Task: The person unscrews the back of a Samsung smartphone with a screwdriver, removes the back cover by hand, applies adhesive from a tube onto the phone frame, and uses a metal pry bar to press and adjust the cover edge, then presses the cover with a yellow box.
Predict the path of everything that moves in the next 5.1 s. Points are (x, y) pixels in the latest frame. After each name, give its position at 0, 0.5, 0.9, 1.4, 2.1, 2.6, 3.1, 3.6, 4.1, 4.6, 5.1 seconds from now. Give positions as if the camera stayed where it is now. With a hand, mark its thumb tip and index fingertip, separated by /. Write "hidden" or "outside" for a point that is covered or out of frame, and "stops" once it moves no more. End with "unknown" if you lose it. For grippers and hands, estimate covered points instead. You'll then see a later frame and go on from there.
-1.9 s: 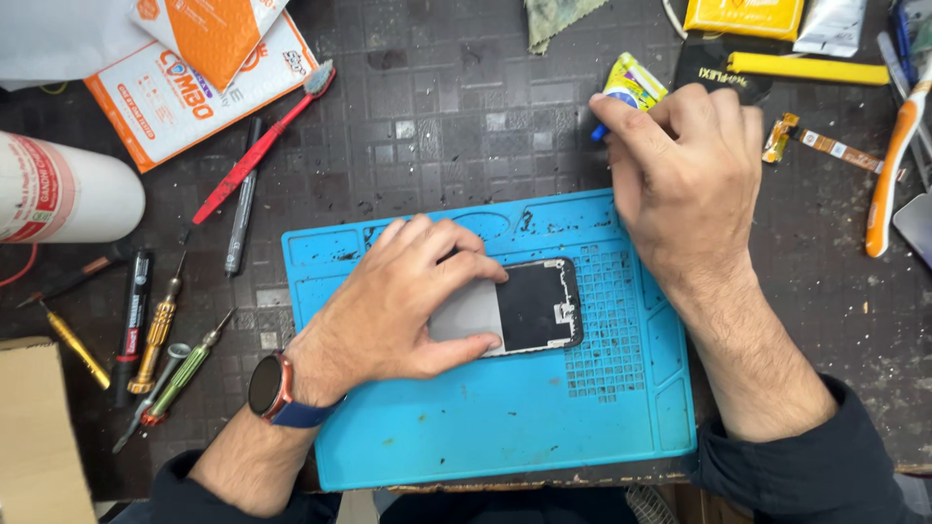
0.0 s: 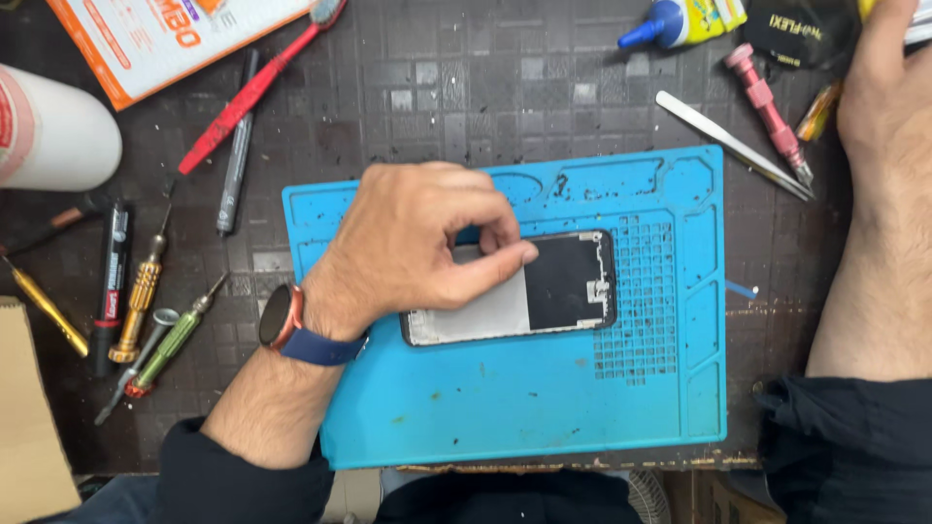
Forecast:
silver and black glue tube: hidden hidden (843, 61) (649, 180) (773, 144) (794, 220) (752, 250) (733, 254) (746, 259) (734, 198) (723, 141)
small black glue cap: hidden hidden (646, 76) (504, 239) (513, 219) (513, 210) stops
left hand: (527, 254)/(495, 252) (520, 258)/(491, 250) (525, 252)/(491, 243) (524, 265)/(496, 240) (507, 234)/(493, 227) (512, 224)/(493, 222) (515, 227)/(494, 224) (514, 230)/(492, 226) (513, 230)/(489, 228) (510, 227)/(495, 219) (506, 227)/(494, 220)
right hand: outside outside outside/(916, 62) (715, 164)/(665, 137) (898, 142)/(789, 128) (900, 240)/(810, 187) (739, 237)/(732, 208) (707, 241)/(710, 212) (742, 230)/(729, 198) (865, 153)/(800, 140) (792, 176)/(728, 155)

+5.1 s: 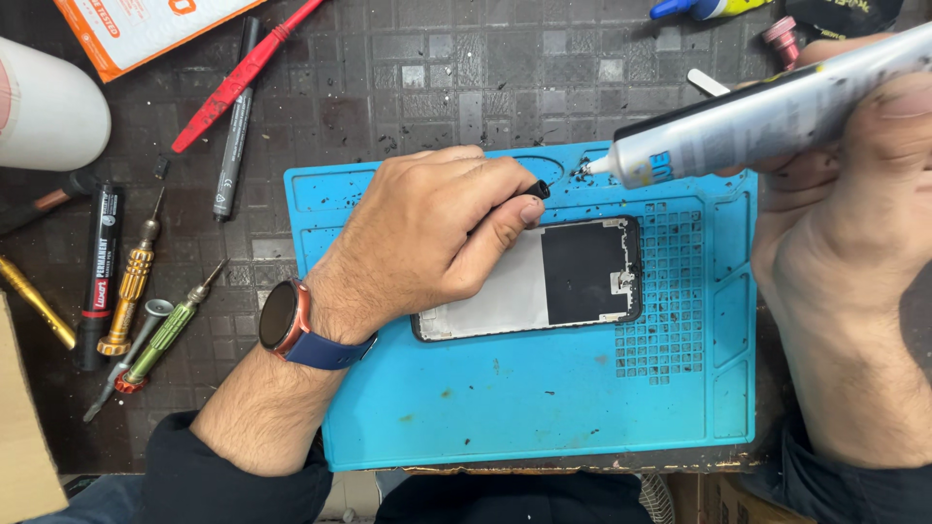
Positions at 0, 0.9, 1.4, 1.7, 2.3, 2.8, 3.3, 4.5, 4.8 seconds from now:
silver and black glue tube: (772, 116) hidden hidden hidden (722, 118) (727, 109) (714, 119) (715, 118) (722, 129)
small black glue cap: (539, 191) (536, 192) (536, 196) (537, 200) (531, 199) (524, 193) (523, 194) (522, 192) (508, 161)
left hand: (534, 208)/(519, 201) (535, 209)/(519, 207) (534, 212)/(518, 207) (535, 211)/(513, 215) (522, 205)/(495, 218) (511, 193)/(484, 216) (512, 195)/(487, 216) (510, 193)/(486, 214) (491, 168)/(487, 201)

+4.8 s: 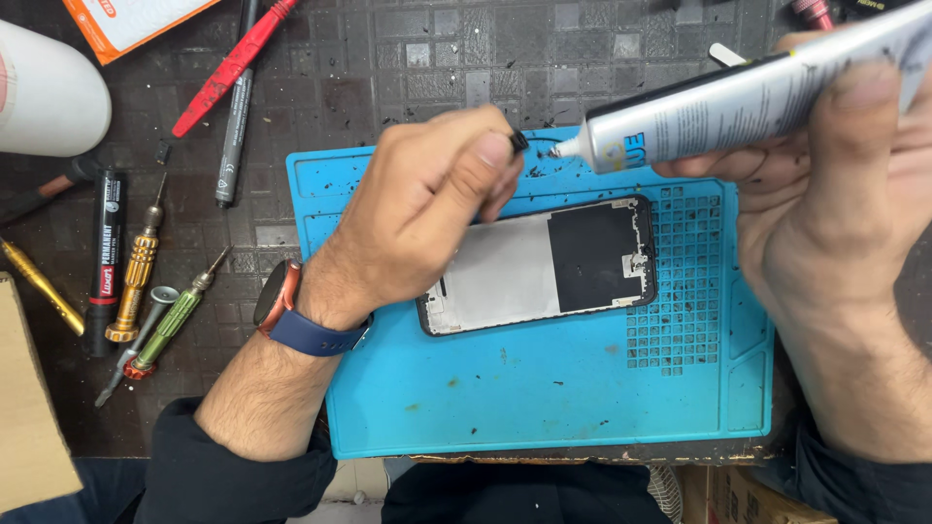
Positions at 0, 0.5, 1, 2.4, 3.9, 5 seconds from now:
silver and black glue tube: (750, 105) (501, 182) (596, 238) (605, 326) (561, 301) hidden
small black glue cap: (517, 141) (441, 133) (619, 285) (720, 275) (522, 275) hidden
left hand: (498, 148)/(494, 185) (431, 168)/(499, 207) (612, 347)/(601, 318) (631, 369)/(631, 289) (556, 350)/(569, 230) (605, 327)/(606, 190)
right hand: (858, 120)/(779, 98) (551, 324)/(562, 269) (655, 314)/(620, 336) (764, 283)/(739, 246) (547, 375)/(598, 262) (855, 111)/(920, 29)

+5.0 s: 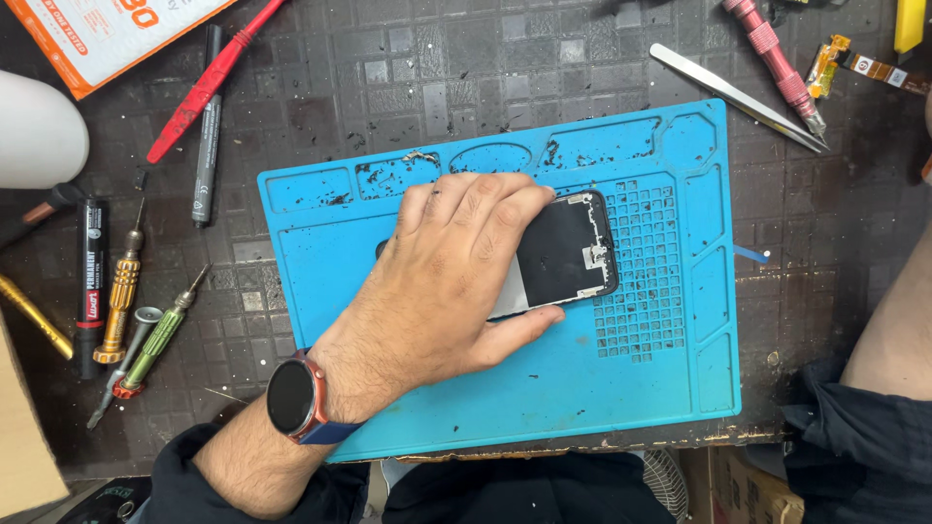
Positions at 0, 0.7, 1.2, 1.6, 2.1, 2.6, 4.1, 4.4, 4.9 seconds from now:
opened smartphone: (502, 262) (487, 277) (455, 265) (522, 297) (506, 290) stops
metal tweezers: (738, 98) (709, 85) (693, 85) (767, 78) (704, 94) (662, 194) (641, 234) (651, 174) (644, 154)
left hand: (557, 316)/(542, 188) (531, 322)/(527, 201) (524, 277)/(455, 157) (531, 254)/(508, 205) (501, 222)/(501, 195) stops
right hand: (776, 100)/(822, 23) (720, 122)/(726, 65) (720, 112)/(733, 81) (804, 53)/(799, 51) (672, 140)/(746, 73) (602, 204)/(695, 165) (580, 218)/(663, 197) (599, 186)/(687, 157) (603, 168)/(687, 142)

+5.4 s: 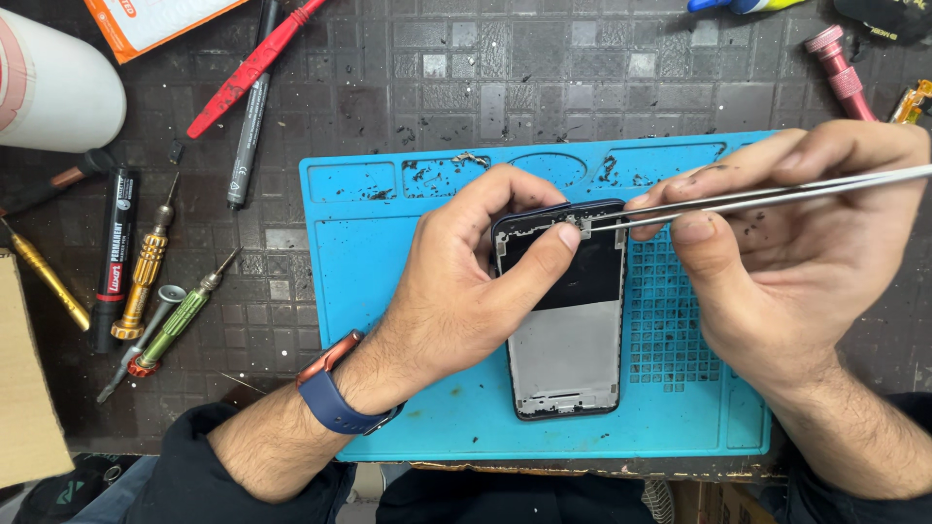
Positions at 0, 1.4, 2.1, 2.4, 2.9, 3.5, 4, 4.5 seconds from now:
metal tweezers: (765, 198) (745, 218) (739, 200) (736, 200) (735, 200) (733, 205) (723, 225) (720, 241)
left hand: (568, 236)/(561, 216) (565, 235)/(559, 217) (572, 241)/(565, 225) (570, 243)/(564, 225) (573, 246)/(567, 227) (565, 244)/(562, 229) (556, 247)/(542, 247) (555, 246)/(541, 249)
right hand: (692, 209)/(782, 188) (683, 216)/(781, 204) (687, 204)/(762, 190) (685, 200)/(759, 190) (687, 200)/(759, 190) (689, 204)/(759, 191) (674, 223)/(755, 203) (671, 234)/(753, 220)

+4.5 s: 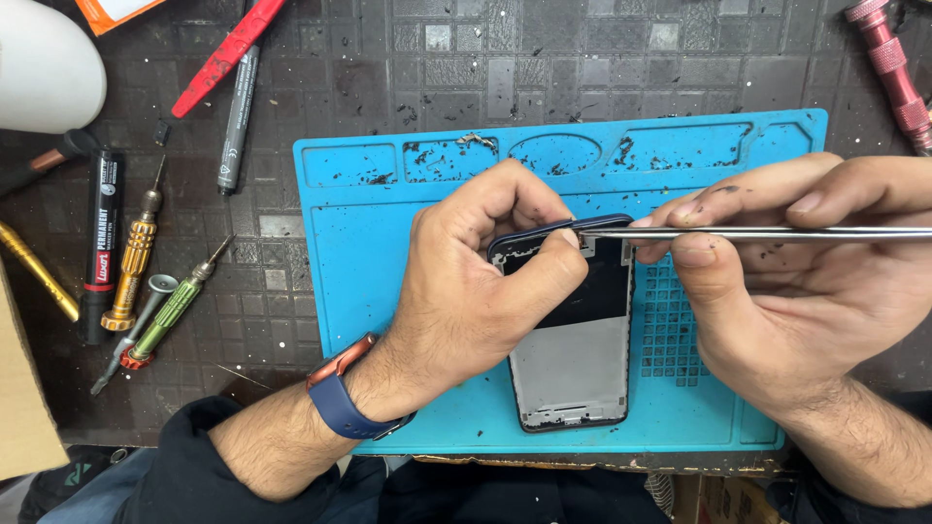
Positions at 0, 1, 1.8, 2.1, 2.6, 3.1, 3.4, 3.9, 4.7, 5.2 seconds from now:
metal tweezers: (757, 233) (778, 249) (781, 252) (782, 253) (779, 248) (780, 246) (776, 244) (781, 254) stops
left hand: (574, 238)/(557, 241) (582, 247)/(573, 239) (586, 248)/(578, 237) (589, 249)/(583, 233) (588, 247)/(582, 232) (590, 247)/(584, 231) (592, 249)/(582, 233) (591, 247)/(577, 234) (584, 248)/(574, 241) (588, 251)/(578, 242)
right hand: (702, 225)/(797, 210) (699, 235)/(786, 227) (704, 243)/(798, 221) (705, 239)/(801, 225) (708, 241)/(826, 227) (709, 235)/(825, 225) (708, 236)/(820, 226) (705, 236)/(816, 215) (696, 243)/(804, 225) (697, 240)/(788, 224)

